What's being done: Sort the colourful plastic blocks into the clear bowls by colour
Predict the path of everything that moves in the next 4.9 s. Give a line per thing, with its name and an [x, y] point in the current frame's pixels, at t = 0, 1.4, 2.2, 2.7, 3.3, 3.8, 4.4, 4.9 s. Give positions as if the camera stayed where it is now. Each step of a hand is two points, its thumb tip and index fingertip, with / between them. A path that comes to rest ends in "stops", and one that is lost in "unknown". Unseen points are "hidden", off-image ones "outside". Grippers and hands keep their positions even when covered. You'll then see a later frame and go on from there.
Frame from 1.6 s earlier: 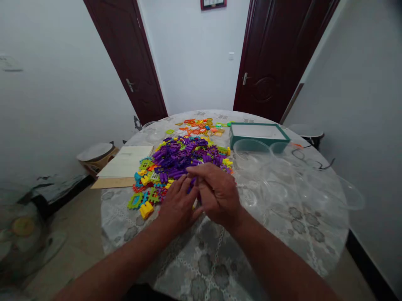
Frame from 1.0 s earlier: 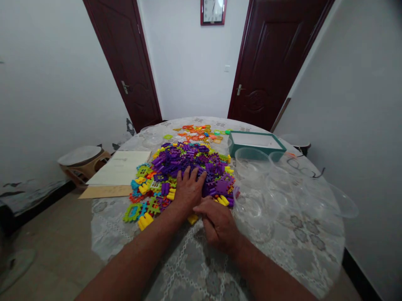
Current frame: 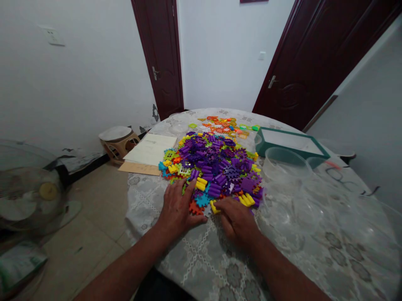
yellow ribbed block: [201, 184] [215, 177] [215, 172] [215, 174] [216, 174] [215, 185] [221, 184] [221, 183]
lime green square frame piece: hidden hidden hidden hidden [229, 159] [237, 169] [268, 165] [332, 164]
orange ribbed block: hidden hidden hidden hidden [231, 159] [230, 173] [243, 176] [243, 174]
grey square piece: [208, 211] hidden hidden hidden [224, 155] [224, 168] [232, 170] [233, 168]
blue gear piece: [203, 200] [214, 187] [217, 182] [215, 182] [216, 149] [219, 158] [226, 158] [225, 158]
yellow ribbed block: [214, 207] [218, 199] stops
left hand: [204, 218]/[195, 181] [213, 191]/[214, 183] [210, 187]/[214, 177] [210, 186]/[212, 178] [222, 153]/[215, 157] [225, 163]/[224, 168] [232, 168]/[229, 168] [231, 166]/[228, 166]
right hand: [223, 214]/[213, 208] [225, 202]/[217, 190] [226, 204]/[217, 191] [226, 203]/[218, 192] [234, 199]/[226, 189] [246, 178]/[242, 166] [279, 166]/[275, 159] [342, 164]/[343, 159]

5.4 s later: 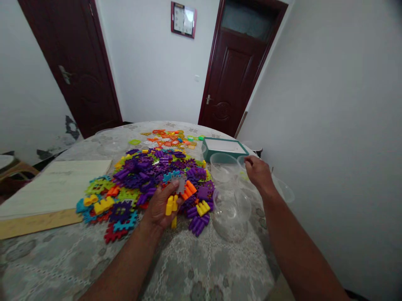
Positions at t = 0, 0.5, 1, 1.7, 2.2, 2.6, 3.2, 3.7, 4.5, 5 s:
orange ribbed block: [188, 190] [187, 191] [222, 164] [241, 164] [251, 199] stops
grey square piece: [180, 185] [181, 185] [182, 186] [181, 185] [183, 185] [184, 185] [182, 185] [184, 186] [189, 192] [203, 159]
blue gear piece: [171, 176] [169, 178] [171, 177] [171, 176] [176, 176] [175, 177] [178, 176] [178, 178] stops
right hand: [248, 162]/[244, 159] [196, 188]/[191, 183] [224, 164]/[223, 163] [245, 164]/[243, 164] [261, 183]/[257, 181] [245, 199]/[241, 196] [249, 204]/[242, 195] [251, 203]/[246, 199] [195, 191]/[194, 189] [209, 156]/[206, 157]

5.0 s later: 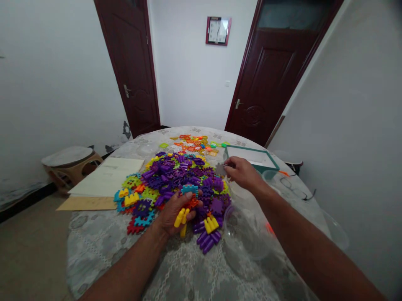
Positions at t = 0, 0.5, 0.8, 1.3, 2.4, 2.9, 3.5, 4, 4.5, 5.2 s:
yellow ribbed block: [182, 217] [182, 219] [186, 224] [187, 229] [188, 223] stops
blue gear piece: [190, 191] [195, 192] [201, 195] [209, 200] [325, 217] [317, 223] [308, 230] stops
orange flat toothed piece: [193, 203] [194, 206] [199, 213] [201, 218] [201, 205] [203, 205] [199, 209] [194, 208] [194, 208] [271, 209]
left hand: [195, 194]/[194, 191] [197, 198]/[196, 192] [203, 204]/[202, 196] [207, 210]/[207, 200] [206, 207]/[205, 195] [203, 202]/[203, 195] [195, 190]/[207, 195] [194, 188]/[205, 194] [196, 190]/[207, 195] [196, 192]/[208, 196]
right hand: [226, 168]/[223, 168] [226, 156]/[221, 155] [210, 191]/[205, 191] [217, 203]/[214, 202] [347, 230]/[345, 227] [327, 226]/[323, 221] [215, 209]/[209, 203] [200, 216]/[195, 209] [202, 214]/[196, 210] [278, 203]/[277, 197]

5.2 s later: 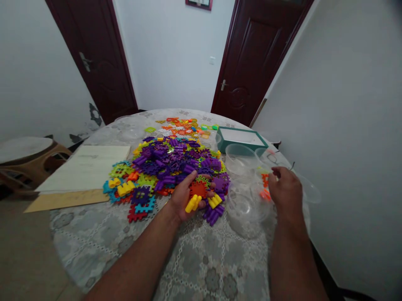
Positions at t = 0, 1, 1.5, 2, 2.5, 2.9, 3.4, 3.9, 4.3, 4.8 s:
yellow ribbed block: [193, 203] [196, 208] [195, 209] [198, 211] [195, 207] stops
lime green square frame piece: [263, 172] [263, 172] [263, 172] [263, 172] hidden hidden hidden hidden [263, 163] [272, 156]
red gear piece: [199, 190] [228, 178] [241, 195] [255, 212] stops
lime green lattice square piece: [202, 181] [203, 188] [203, 189] [202, 193] [245, 168] [272, 156] [263, 169] stops
left hand: [197, 173]/[209, 175] [203, 176]/[214, 179] [202, 175]/[215, 179] [207, 178]/[217, 184] [203, 175]/[213, 182] [205, 176]/[212, 181] stops
right hand: [272, 174]/[270, 169] [238, 181]/[235, 178] [235, 181]/[229, 177] [215, 191]/[213, 189] [255, 170]/[253, 167] [281, 159]/[277, 155] [281, 160]/[275, 157] [265, 164]/[258, 164] [263, 165]/[257, 161] [273, 154]/[270, 151]

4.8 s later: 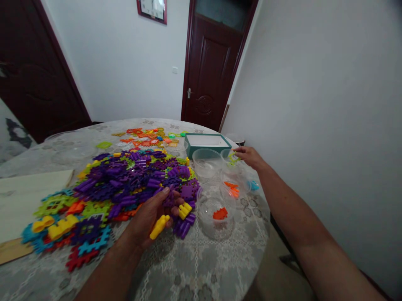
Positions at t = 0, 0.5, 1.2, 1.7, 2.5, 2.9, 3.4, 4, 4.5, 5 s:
yellow ribbed block: [160, 227] [160, 226] [158, 226] [158, 225] [161, 228] [159, 230] [159, 220] [157, 223] [197, 178] [211, 158]
purple flat toothed piece: [171, 201] [171, 200] [169, 200] [169, 199] [169, 202] [174, 201] [210, 138] hidden hidden hidden
left hand: [171, 190]/[178, 195] [170, 190]/[178, 194] [168, 188]/[177, 193] [167, 188]/[176, 191] [166, 188]/[178, 193] [171, 189]/[180, 199] [151, 184]/[169, 192] [152, 185]/[169, 192] [152, 184]/[170, 191] [166, 190]/[170, 193]
right hand: [235, 154]/[232, 152] [240, 154]/[242, 154] [245, 153]/[246, 154] [244, 153]/[246, 153] [177, 201]/[169, 190] [182, 196]/[177, 195] [213, 139]/[213, 136] [161, 225]/[148, 219] [199, 177]/[197, 180] [218, 156]/[215, 151]

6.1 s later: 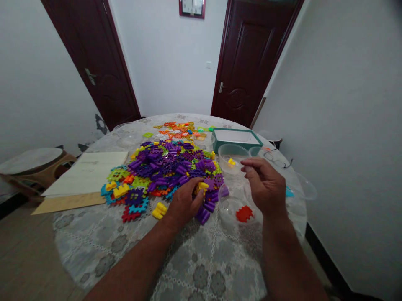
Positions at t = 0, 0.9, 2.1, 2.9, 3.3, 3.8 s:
yellow ribbed block: [202, 187] [228, 173] [237, 163] stops
red gear piece: [244, 214] [244, 214] [244, 214] [238, 206] [230, 191] [226, 190]
clear plastic bowl: [239, 212] [239, 212] [238, 208] [232, 201] [228, 188] [228, 190]
left hand: [204, 193]/[205, 182] [205, 194]/[206, 188] [222, 195]/[228, 184] [215, 196]/[220, 191] [208, 198]/[214, 191] [204, 201]/[213, 190]
right hand: [248, 168]/[242, 164] [233, 173]/[229, 169] [256, 196]/[251, 190] [251, 200]/[241, 195] [245, 187]/[238, 185] [236, 201]/[228, 195]

